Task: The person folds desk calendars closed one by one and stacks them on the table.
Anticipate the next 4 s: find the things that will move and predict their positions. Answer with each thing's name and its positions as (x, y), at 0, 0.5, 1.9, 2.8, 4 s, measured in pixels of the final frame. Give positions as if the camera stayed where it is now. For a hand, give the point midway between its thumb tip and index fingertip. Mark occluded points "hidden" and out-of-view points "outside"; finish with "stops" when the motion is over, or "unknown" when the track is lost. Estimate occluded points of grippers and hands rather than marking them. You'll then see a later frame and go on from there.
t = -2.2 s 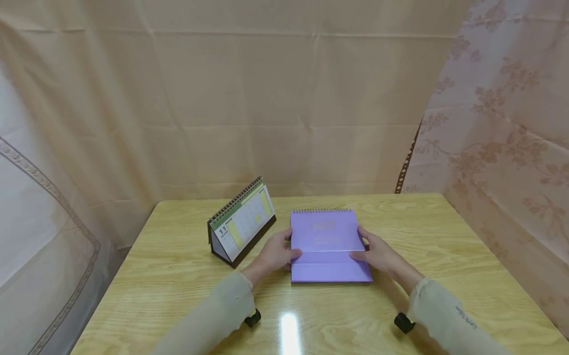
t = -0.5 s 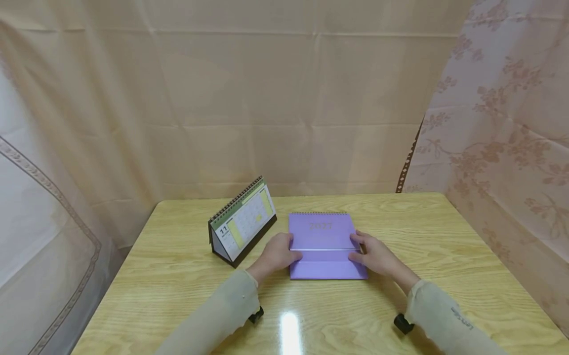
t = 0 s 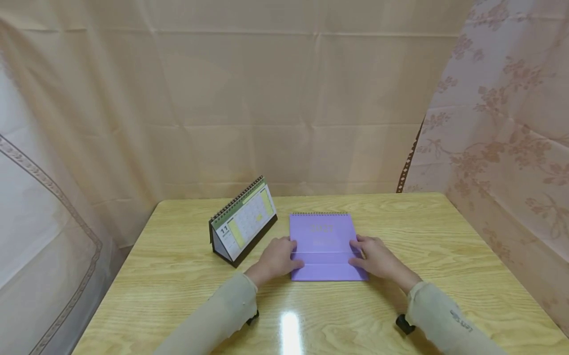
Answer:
left hand: (301, 260) (300, 261) (299, 259) (258, 213) (205, 229)
right hand: (351, 251) (350, 254) (348, 257) (322, 205) (266, 173)

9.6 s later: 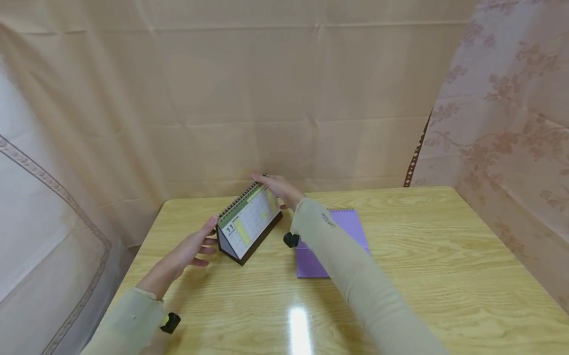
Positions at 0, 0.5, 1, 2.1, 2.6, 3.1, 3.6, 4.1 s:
left hand: (218, 225) (218, 223) (218, 223) (217, 217) stops

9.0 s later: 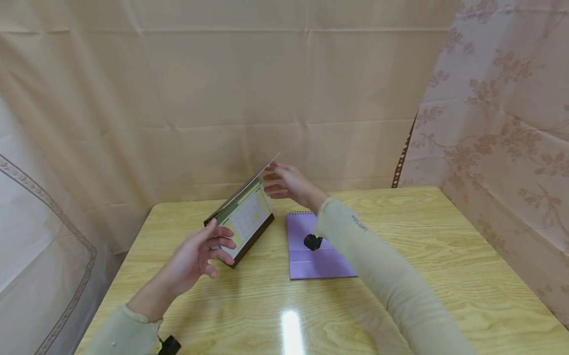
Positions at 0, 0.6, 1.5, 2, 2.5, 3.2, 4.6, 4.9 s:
left hand: (224, 229) (227, 232) (242, 250) (244, 257) (240, 262) (237, 266) (231, 264) (230, 259)
right hand: (268, 167) (277, 168) (277, 186) (276, 191) (273, 194) (269, 197) (267, 193) (265, 194)

